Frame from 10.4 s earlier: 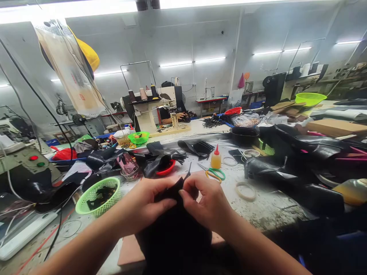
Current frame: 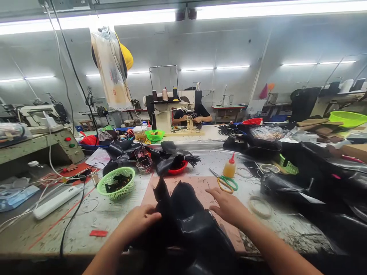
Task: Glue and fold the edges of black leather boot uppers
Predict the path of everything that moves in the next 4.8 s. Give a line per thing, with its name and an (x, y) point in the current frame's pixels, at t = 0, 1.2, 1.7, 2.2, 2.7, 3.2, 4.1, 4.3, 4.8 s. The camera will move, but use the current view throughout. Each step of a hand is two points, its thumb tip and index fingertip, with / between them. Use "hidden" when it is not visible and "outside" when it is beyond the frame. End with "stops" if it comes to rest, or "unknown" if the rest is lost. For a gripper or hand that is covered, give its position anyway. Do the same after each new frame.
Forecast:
black leather boot upper: (186, 225) (185, 242) (188, 248) (188, 250) (188, 248) (183, 249) (172, 274) outside outside
left hand: (161, 213)/(159, 210) (167, 209)/(169, 215) (169, 213)/(171, 222) (168, 213)/(171, 220) (167, 227)/(175, 215) (167, 227)/(177, 205) (154, 239)/(156, 231) (155, 234)/(156, 231) (155, 244)/(161, 224)
right hand: (211, 207)/(202, 193) (184, 220)/(177, 211) (178, 223)/(177, 228) (175, 218)/(171, 213) (174, 219)/(166, 207) (172, 232)/(168, 232) (165, 231)/(157, 234) (158, 238)/(159, 238) (157, 234)/(159, 236)

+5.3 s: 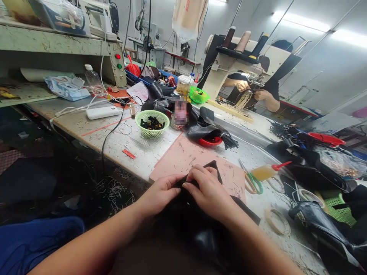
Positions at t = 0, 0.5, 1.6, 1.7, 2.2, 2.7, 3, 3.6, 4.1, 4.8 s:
black leather boot upper: (192, 222) (194, 221) (202, 216) (203, 215) (205, 213) (208, 215) (206, 208) (208, 203) (209, 210) (207, 206)
left hand: (186, 193)/(193, 177) (187, 192)/(195, 177) (194, 184)/(199, 181) (194, 183)/(198, 182) (199, 180)/(201, 178) (198, 180)/(199, 178) (196, 178)/(199, 175) (196, 180)/(197, 177) (205, 175)/(201, 177) (201, 172)/(198, 177)
right hand: (186, 183)/(190, 186) (187, 182)/(191, 186) (203, 181)/(203, 179) (203, 181)/(202, 178) (207, 175)/(203, 174) (206, 177)/(200, 172) (210, 164)/(209, 163) (209, 158)/(208, 168) (204, 171)/(212, 183) (215, 172)/(214, 171)

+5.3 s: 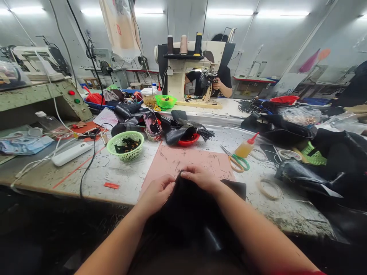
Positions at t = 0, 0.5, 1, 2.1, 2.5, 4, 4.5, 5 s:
black leather boot upper: (192, 214) (189, 215) (191, 217) (192, 214) (190, 214) (231, 233) (262, 236) (246, 233)
left hand: (176, 183)/(178, 187) (174, 194)/(176, 196) (175, 191)/(172, 189) (180, 192)/(180, 187) (176, 187)/(175, 194) unknown
right hand: (180, 175)/(182, 177) (179, 168)/(182, 174) (175, 170)/(176, 175) (170, 176)/(177, 179) (173, 176)/(177, 177) (260, 184)/(263, 188) (251, 227)/(291, 231) (211, 231)/(227, 237)

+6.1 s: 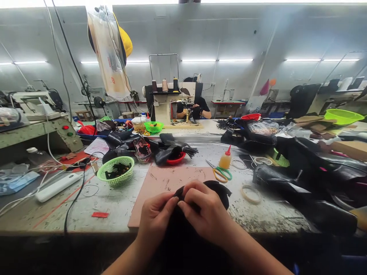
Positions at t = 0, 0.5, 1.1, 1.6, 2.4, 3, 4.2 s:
black leather boot upper: (183, 228) (184, 225) (190, 226) (193, 222) (186, 217) (183, 216) (189, 210)
left hand: (177, 198)/(182, 197) (174, 193)/(176, 196) (177, 192)/(174, 194) (179, 192)/(171, 200) (180, 195)/(183, 199) (181, 197)/(183, 197) (185, 193)/(198, 188)
right hand: (183, 203)/(188, 213) (188, 193)/(191, 202) (186, 202)/(195, 201) (199, 198)/(202, 203) (194, 194)/(198, 198) (190, 193)/(193, 196) (198, 185)/(200, 191)

